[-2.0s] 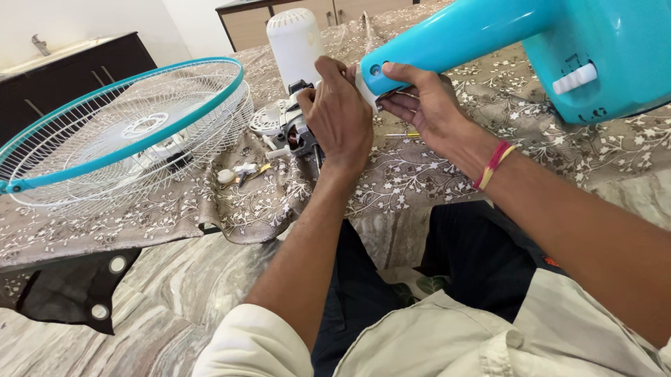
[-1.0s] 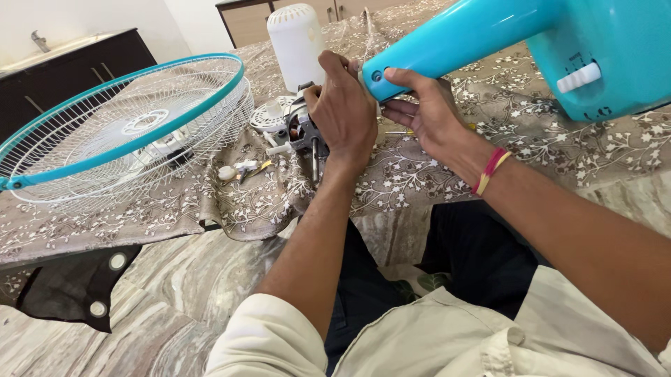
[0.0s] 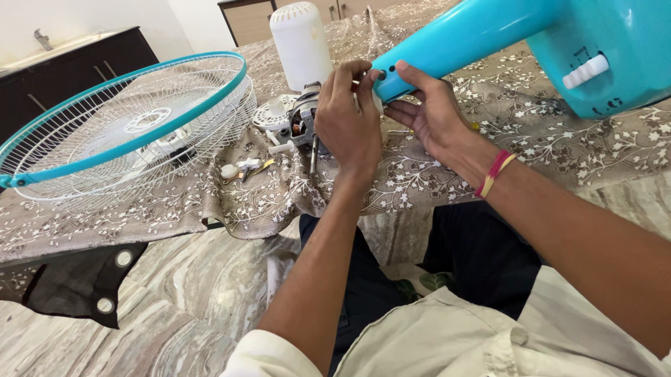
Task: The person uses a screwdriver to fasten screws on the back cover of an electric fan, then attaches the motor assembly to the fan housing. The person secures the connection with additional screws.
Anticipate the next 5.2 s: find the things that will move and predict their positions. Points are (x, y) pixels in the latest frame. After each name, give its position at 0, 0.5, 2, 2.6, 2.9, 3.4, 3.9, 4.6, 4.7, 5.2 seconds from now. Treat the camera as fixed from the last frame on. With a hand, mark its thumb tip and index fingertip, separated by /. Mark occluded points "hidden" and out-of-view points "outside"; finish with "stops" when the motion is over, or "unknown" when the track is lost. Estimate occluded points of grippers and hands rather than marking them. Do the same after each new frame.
turquoise fan stand with base: (551, 27) (552, 28) (539, 31) (529, 36) (524, 32) (532, 34) (527, 36) (528, 36) (528, 36) (530, 22)
yellow screwdriver: (414, 132) (414, 132) (414, 132) (414, 132) (414, 132) (414, 132) (414, 132) (414, 132) (463, 126) (467, 96)
left hand: (372, 69)/(365, 69) (378, 72)/(371, 68) (396, 111)/(388, 79) (391, 93)/(381, 89) (387, 97)/(394, 109) (376, 82)/(396, 100) (375, 83)/(390, 98) (378, 82)/(388, 102) stops
right hand: (403, 67)/(395, 72) (408, 64)/(397, 71) (416, 70)/(400, 84) (410, 78)/(400, 92) (406, 79)/(402, 95) (408, 78)/(408, 88) (407, 82)/(410, 86) (445, 121)/(466, 100) (459, 133)/(470, 116) (469, 92)/(476, 94)

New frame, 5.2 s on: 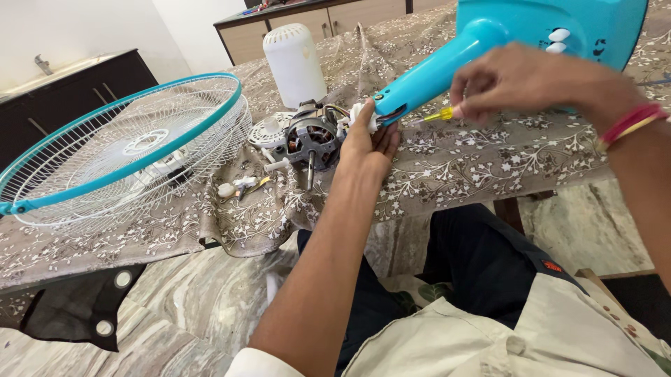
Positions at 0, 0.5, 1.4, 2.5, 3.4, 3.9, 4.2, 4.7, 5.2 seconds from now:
yellow screwdriver: (449, 113) (383, 33) (367, 41) (364, 44) (366, 45) (368, 43) (375, 44) (368, 44) (369, 43)
right hand: (453, 107)/(460, 108) (392, 1)/(387, 13) (356, 28)/(355, 13) (355, 2)/(346, 4) (351, 14)/(349, 15) (363, 3)/(355, 7) (361, 27)/(363, 14) (354, 25)/(348, 5) (354, 27)/(347, 7)

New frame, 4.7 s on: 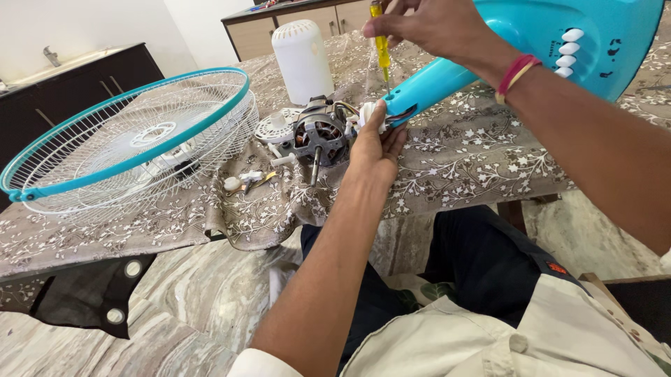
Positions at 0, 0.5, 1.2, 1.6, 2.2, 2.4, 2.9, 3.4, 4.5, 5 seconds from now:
turquoise fan stand with base: (524, 45) (524, 46) (523, 46) (524, 48) (522, 48) (524, 47) (525, 44) (519, 47) (528, 53) (544, 46)
yellow screwdriver: (382, 46) (383, 45) (380, 44) (385, 46) (380, 46) (380, 47) (381, 47) (389, 47) (441, 67) (430, 67)
left hand: (382, 105)/(383, 113) (381, 105)/(383, 112) (382, 106)/(384, 113) (384, 109)/(386, 115) (383, 108)/(385, 114) (382, 107)/(384, 113) (381, 108)/(383, 114) (379, 110)/(382, 115) (381, 140)/(363, 98) (392, 129)/(368, 88)
right hand: (367, 27)/(361, 7) (367, 29)/(360, 10) (374, 8)/(361, 12) (368, 27)/(360, 13) (374, 19)/(361, 8) (371, 23)/(366, 6) (377, 29)/(362, 21) (372, 37)/(380, 16) (433, 122)/(412, 79) (419, 115)/(412, 70)

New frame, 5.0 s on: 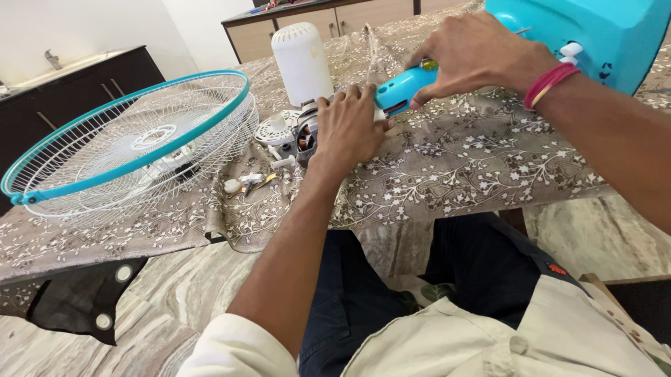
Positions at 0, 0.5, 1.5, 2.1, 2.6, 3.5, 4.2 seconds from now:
turquoise fan stand with base: (545, 44) (528, 48) stops
yellow screwdriver: (431, 65) (421, 32) (378, 42) (380, 44) (372, 46) stops
left hand: (393, 127)/(369, 87) (391, 129)/(373, 104) (386, 129)/(369, 105) (385, 130)/(369, 104) (390, 128)/(370, 109) (393, 131)/(373, 112) (391, 130)/(372, 115)
right hand: (420, 113)/(413, 69) outside/(405, 13) outside/(360, 18) outside/(350, 10) (364, 30)/(351, 22) (370, 29)/(351, 17) (363, 40)/(361, 24)

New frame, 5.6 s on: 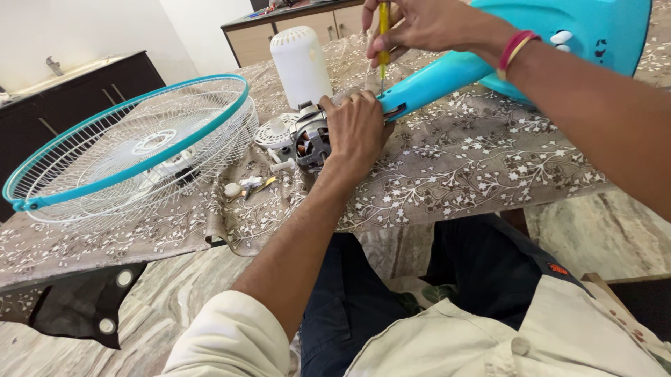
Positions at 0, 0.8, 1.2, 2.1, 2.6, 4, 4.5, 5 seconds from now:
turquoise fan stand with base: (524, 50) (524, 50) (523, 49) (531, 46) (520, 51) (520, 52) (564, 40) (562, 36)
grey metal fan motor: (317, 140) (318, 137) (319, 135) (326, 130) (332, 134) (332, 131) (363, 112) (365, 115)
yellow screwdriver: (384, 42) (414, 12) (427, 68) (434, 64) (424, 126) (438, 152) stops
left hand: (389, 129)/(366, 108) (393, 130)/(368, 106) (391, 123)/(368, 107) (400, 116)/(375, 105) (344, 86)/(336, 84) (333, 162)/(302, 114) (366, 144)/(340, 97) (369, 148)/(340, 99)
right hand: (374, 45)/(369, 27) (409, 40)/(400, 29) (439, 117)/(407, 74) (441, 107)/(416, 66) (416, 154)/(414, 133) (379, 130)/(357, 107) (413, 94)/(391, 89) (421, 111)/(393, 95)

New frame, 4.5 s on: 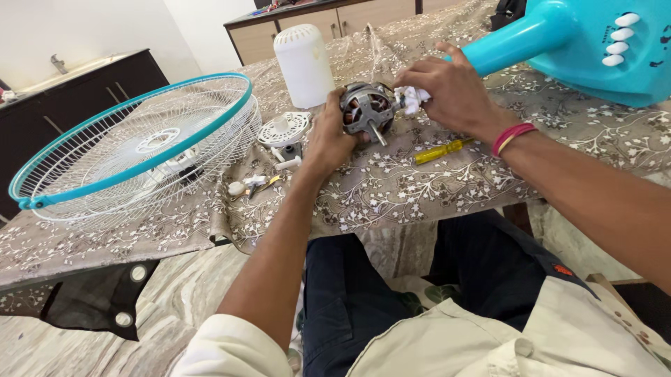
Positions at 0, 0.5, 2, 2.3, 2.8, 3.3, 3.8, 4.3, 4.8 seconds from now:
small white plastic piece with metal pin: (255, 182) (255, 182) (255, 182) (255, 182) (255, 182) (255, 182) (253, 164) (361, 101) (427, 25)
left hand: (370, 141)/(343, 93) (373, 145)/(343, 95) (357, 147)/(339, 110) (326, 137)/(322, 111) (240, 143)/(244, 135) (230, 182)/(240, 169) (259, 168)/(264, 160) (354, 104)/(354, 90) (382, 108)/(372, 92)
right hand: (418, 90)/(396, 85) (426, 107)/(398, 91) (480, 21)/(490, 18) (483, 34)/(490, 22) (452, 47)/(462, 37) (446, 52)/(455, 41) (446, 54)/(453, 39) (375, 115)/(369, 94) (427, 36)/(422, 18)

